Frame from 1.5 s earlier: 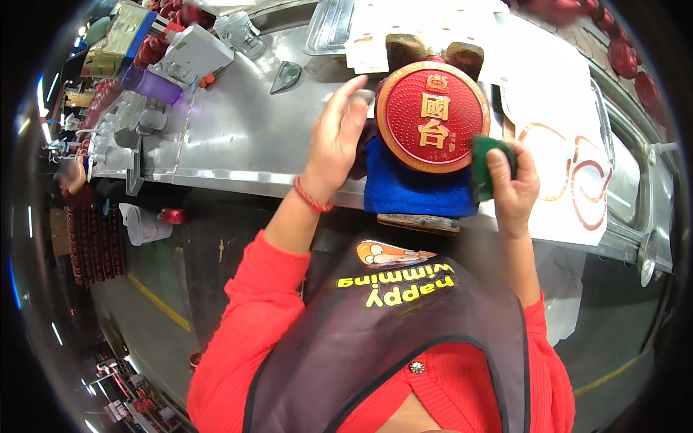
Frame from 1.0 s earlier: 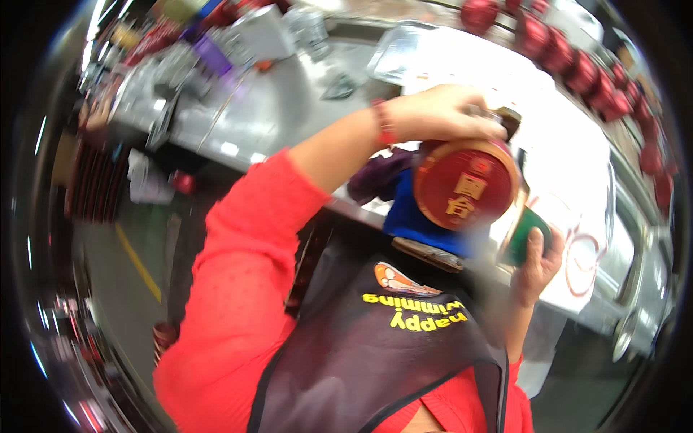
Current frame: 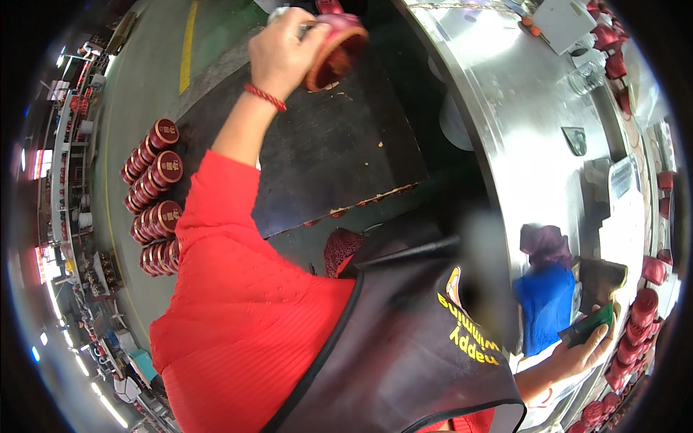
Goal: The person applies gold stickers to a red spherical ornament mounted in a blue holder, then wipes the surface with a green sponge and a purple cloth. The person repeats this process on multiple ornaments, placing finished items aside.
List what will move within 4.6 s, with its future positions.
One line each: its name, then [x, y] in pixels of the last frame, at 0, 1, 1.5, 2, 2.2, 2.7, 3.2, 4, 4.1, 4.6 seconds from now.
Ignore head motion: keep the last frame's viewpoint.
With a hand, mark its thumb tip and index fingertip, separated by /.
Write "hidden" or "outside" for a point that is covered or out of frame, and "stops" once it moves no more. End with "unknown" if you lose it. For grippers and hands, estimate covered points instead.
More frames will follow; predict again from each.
red round bottle with gold characters and gold rim: [335, 52] [312, 26] stops
red round embossed bottle: hidden hidden [651, 192] hidden [625, 327] [580, 305] stops
green scraper: [589, 326] [643, 302] [637, 327] [626, 358] [619, 374] hidden hidden hidden hidden hidden
small white cloth: [278, 15] [348, 11] [385, 14] [668, 272] [633, 276] hidden hidden hidden hidden hidden
left hand: [328, 27]/[312, 23] [287, 14]/[269, 15] [403, 41]/[406, 26] unknown
right hand: [605, 330]/[612, 314] [659, 281]/[662, 276] [666, 188]/[666, 192] unknown

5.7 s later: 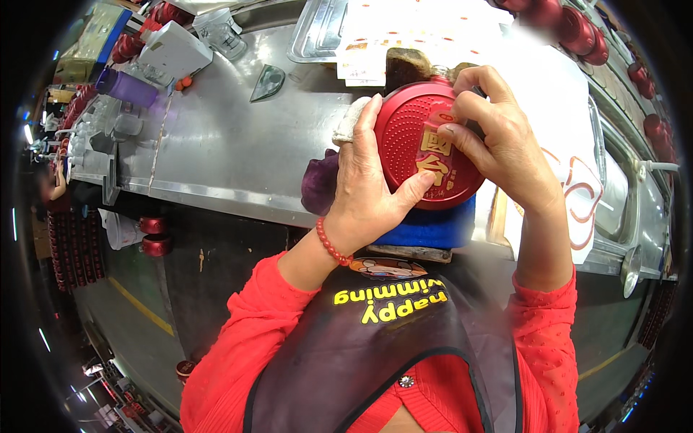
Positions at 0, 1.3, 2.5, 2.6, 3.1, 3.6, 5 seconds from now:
green scraper: hidden [474, 128] [497, 139] [498, 140] [496, 140] [497, 139] [447, 235]
small white cloth: [350, 122] [352, 123] [357, 75] [358, 75] [359, 75] [359, 76] [407, 161]
left hand: [429, 179]/[374, 97] [429, 181]/[372, 99] [438, 113]/[403, 84] [438, 113]/[403, 85] [444, 122]/[403, 82] [442, 120]/[403, 82] [429, 215]/[448, 158]
right hand: [448, 129]/[466, 120] [453, 120]/[466, 115] [471, 135]/[481, 113] [471, 136]/[481, 113] [469, 138]/[481, 113] [468, 137]/[481, 114] [469, 227]/[469, 219]

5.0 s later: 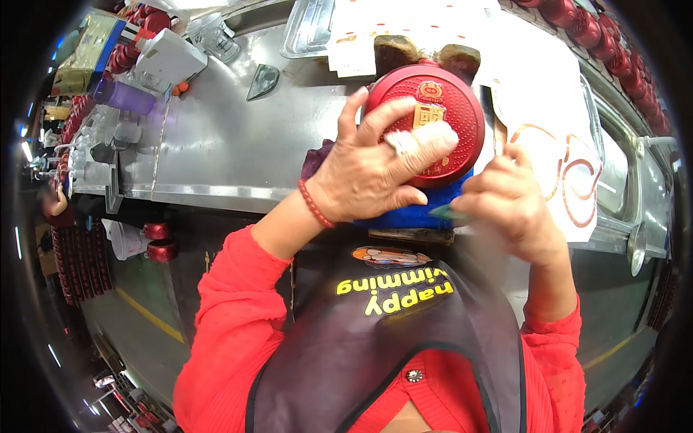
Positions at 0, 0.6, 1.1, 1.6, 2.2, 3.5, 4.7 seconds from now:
red round embossed bottle: [424, 124] [423, 121] [401, 124] [390, 125] [395, 134] [423, 128] [423, 128]
green scraper: [447, 212] [398, 153] hidden hidden hidden hidden [484, 99]
gold ring-shaped sticker: [581, 167] [581, 167] [581, 167] [581, 169] [541, 79] [441, 84] [431, 71]
small white cloth: [402, 143] [342, 143] [326, 151] [321, 155] [323, 155] [348, 46] [360, 37]
left hand: [428, 194]/[442, 136] [407, 188]/[356, 120] [394, 183]/[340, 118] [387, 181]/[331, 119] [393, 192]/[332, 128] [400, 72]/[386, 75] [409, 74]/[395, 76]
right hand: [469, 203]/[467, 194] [424, 143]/[426, 140] [596, 182]/[595, 171] [598, 163]/[600, 166] [559, 71]/[564, 72] [475, 99]/[488, 112] [455, 122]/[449, 80]

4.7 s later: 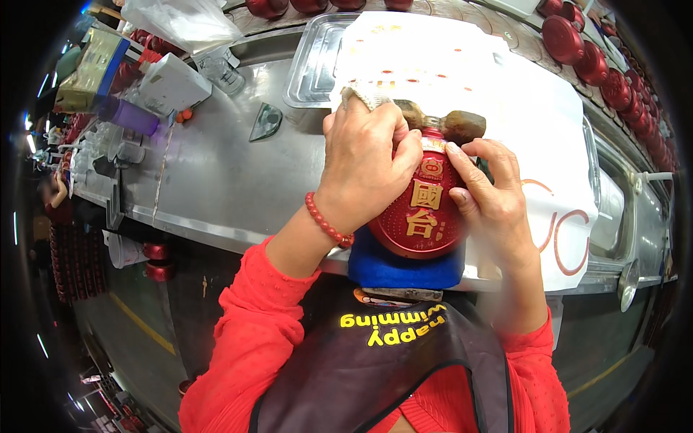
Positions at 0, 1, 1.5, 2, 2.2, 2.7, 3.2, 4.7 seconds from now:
green scraper: [483, 169] [480, 166] [477, 160] [477, 152] [473, 153] stops
gold ring-shaped sticker: [433, 145] [430, 145] [421, 144] [413, 146] [410, 147] [394, 159] stops
small white cloth: [365, 96] [366, 98] [341, 111] [339, 126] [340, 132] [334, 168] [333, 178] [374, 138]
left hand: [411, 139]/[397, 141] [410, 143]/[395, 143] [405, 141]/[380, 147] [382, 157]/[365, 169] [387, 161]/[367, 170] [376, 208]/[367, 223] [378, 208]/[368, 224] [386, 154]/[380, 150]
right hand: [452, 190]/[450, 149] [447, 187]/[445, 150] [444, 182]/[441, 147] [446, 178]/[440, 140] [444, 180]/[433, 142] [445, 178]/[433, 140] [446, 177]/[434, 139] [447, 183]/[434, 140]

